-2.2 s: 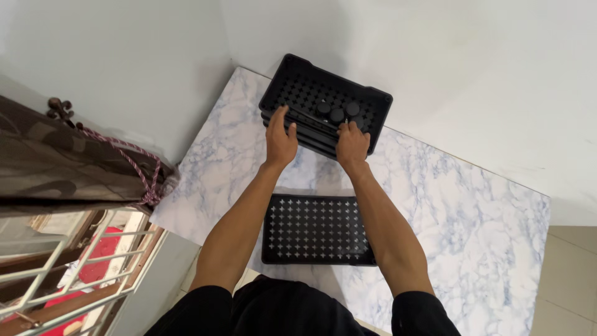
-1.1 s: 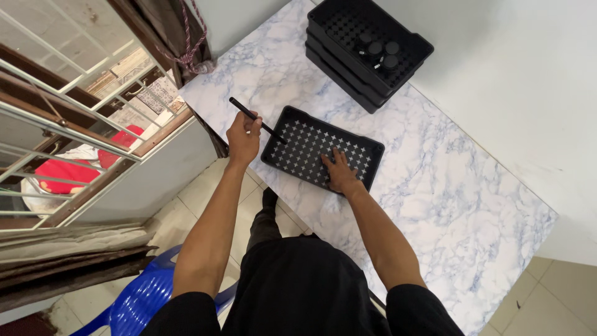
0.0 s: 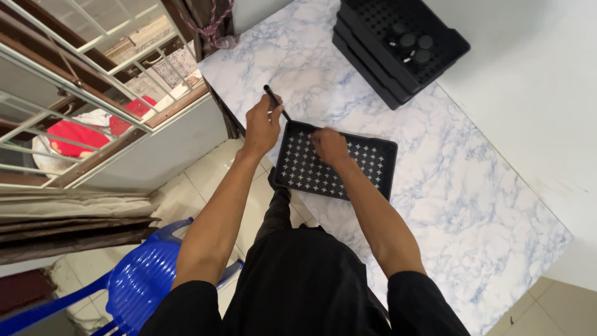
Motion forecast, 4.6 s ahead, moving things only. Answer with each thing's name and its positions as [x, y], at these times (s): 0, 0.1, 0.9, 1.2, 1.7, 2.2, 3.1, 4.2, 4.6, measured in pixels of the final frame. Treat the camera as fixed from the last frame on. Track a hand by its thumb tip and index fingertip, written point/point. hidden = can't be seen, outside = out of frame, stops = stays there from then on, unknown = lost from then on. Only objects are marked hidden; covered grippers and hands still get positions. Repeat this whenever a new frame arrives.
black perforated plastic tray: [336, 162] [337, 162] [338, 163] [337, 163] [337, 163] [336, 163] [346, 141] [333, 107] [339, 103]
black rod: [278, 104] [280, 103] [291, 108] [290, 99] [288, 102] [288, 100] [295, 94] [303, 60] [301, 43]
left hand: [281, 106]/[279, 99] [282, 105]/[281, 99] [291, 112]/[292, 105] [296, 98]/[292, 87] [290, 97]/[293, 88] [295, 97]/[294, 89] [298, 107]/[297, 99] [307, 136]/[304, 124] [335, 118]/[331, 109]
right hand: [314, 140]/[313, 137] [309, 130]/[306, 121] [297, 129]/[295, 119] [291, 120]/[289, 115] [291, 125]/[292, 118] [274, 152]/[291, 143] [298, 159]/[298, 152] [340, 133]/[326, 128] [381, 100]/[353, 99]

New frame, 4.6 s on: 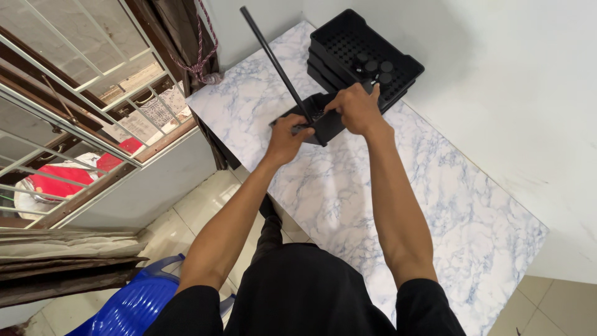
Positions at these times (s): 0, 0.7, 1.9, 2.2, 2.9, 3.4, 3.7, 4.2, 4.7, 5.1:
black perforated plastic tray: [315, 118] [329, 89] [317, 87] [318, 80] [342, 74] stops
black rod: [279, 69] [265, 96] [304, 124] [307, 120] [326, 109] [317, 99] [313, 100] [305, 110] [305, 107] [307, 104]
left hand: [313, 131]/[309, 123] [319, 114]/[321, 109] [317, 107]/[325, 114] [320, 101]/[327, 112] [341, 95]/[345, 95] [329, 100]/[337, 96] [325, 99]/[328, 91] [327, 95]/[317, 113] [330, 95]/[318, 106] [331, 95]/[317, 104]
right hand: [351, 112]/[327, 113] [312, 83]/[334, 58] [353, 45]/[353, 46] [352, 69]/[351, 59] [387, 76]/[397, 68] [364, 73]/[376, 64] [367, 78]/[371, 76] [350, 82]/[342, 85] [354, 83]/[341, 86] [371, 87]/[375, 77]

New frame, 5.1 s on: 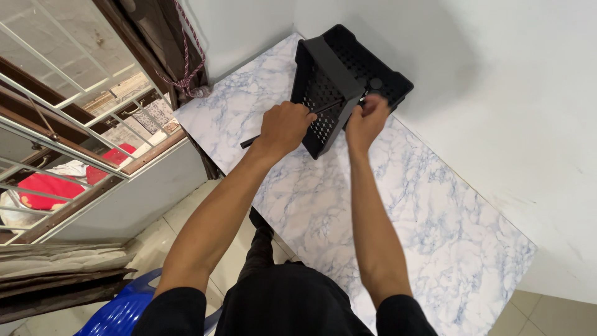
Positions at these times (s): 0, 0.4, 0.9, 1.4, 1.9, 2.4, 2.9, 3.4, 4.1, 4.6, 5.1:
black perforated plastic tray: [324, 95] [324, 97] [314, 104] [287, 132] [288, 183] [298, 197] [299, 198] [298, 197] [294, 197] [294, 195] [290, 194]
black rod: [291, 123] [290, 119] [285, 102] [298, 116] [336, 134] [344, 142] [348, 142] [346, 142] stops
left hand: [315, 115]/[301, 124] [312, 114]/[300, 119] [295, 123]/[279, 138] [291, 99]/[273, 94] [345, 127]/[331, 120] [355, 138]/[343, 130] [356, 140]/[347, 133] [357, 142]/[350, 131] [351, 139]/[349, 131] [351, 139]/[345, 131] [347, 137]/[348, 127]
right hand: [358, 104]/[361, 95] [332, 108]/[335, 81] [334, 102]/[334, 96] [326, 134]/[328, 126] [338, 155]/[334, 150] [335, 162]/[334, 153] [338, 160]/[335, 155] [340, 156]/[337, 150] stops

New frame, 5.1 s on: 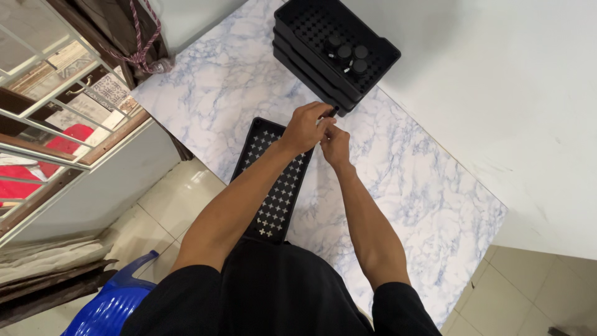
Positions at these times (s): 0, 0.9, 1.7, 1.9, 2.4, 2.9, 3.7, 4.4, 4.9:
left hand: [331, 119]/[332, 107] [331, 119]/[331, 114] [330, 123]/[329, 114] [316, 134]/[315, 114] [310, 158]/[312, 136] [313, 155]/[308, 132] stops
right hand: [322, 134]/[321, 127] [324, 133]/[320, 127] [319, 137]/[319, 131] [334, 125]/[335, 111] [333, 122]/[329, 114] [333, 117]/[334, 110] [328, 125]/[331, 106] [327, 124]/[325, 111] [324, 120]/[326, 115]

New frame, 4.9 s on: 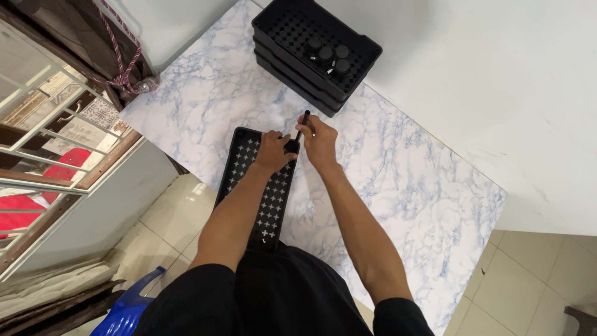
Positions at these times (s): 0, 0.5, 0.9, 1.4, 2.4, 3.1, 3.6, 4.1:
left hand: [295, 157]/[288, 136] [300, 148]/[292, 142] [297, 146]/[294, 142] [303, 148]/[291, 145] [299, 145]/[292, 141] stops

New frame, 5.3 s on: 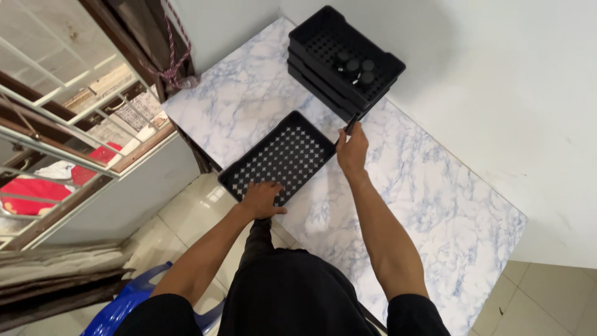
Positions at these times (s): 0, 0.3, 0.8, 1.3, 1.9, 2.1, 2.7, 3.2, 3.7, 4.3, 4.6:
black perforated plastic tray: [278, 163] [276, 159] [273, 156] [275, 141] [281, 122] [283, 118] [289, 120] [292, 113] stops
black rod: [347, 131] [349, 134] [349, 136] [353, 133] [346, 133] [346, 134] [344, 152] [358, 156] hidden hidden hidden
left hand: [284, 211]/[280, 187] [273, 206]/[275, 197] [262, 198]/[263, 197] [258, 179]/[258, 178] [251, 153]/[255, 153] [251, 148]/[256, 149] [244, 109]/[248, 102] [248, 96]/[252, 93] [267, 56]/[270, 52] [262, 68]/[264, 64] [261, 62]/[263, 59]
right hand: [342, 129]/[348, 125] [343, 134]/[350, 129] [344, 137]/[349, 132] [349, 134]/[353, 132] [304, 160]/[309, 164] [300, 147]/[304, 145] [296, 145]/[311, 149] [330, 65]/[332, 68] [341, 79]/[337, 72] [339, 83]/[341, 77] [334, 71]/[335, 66]

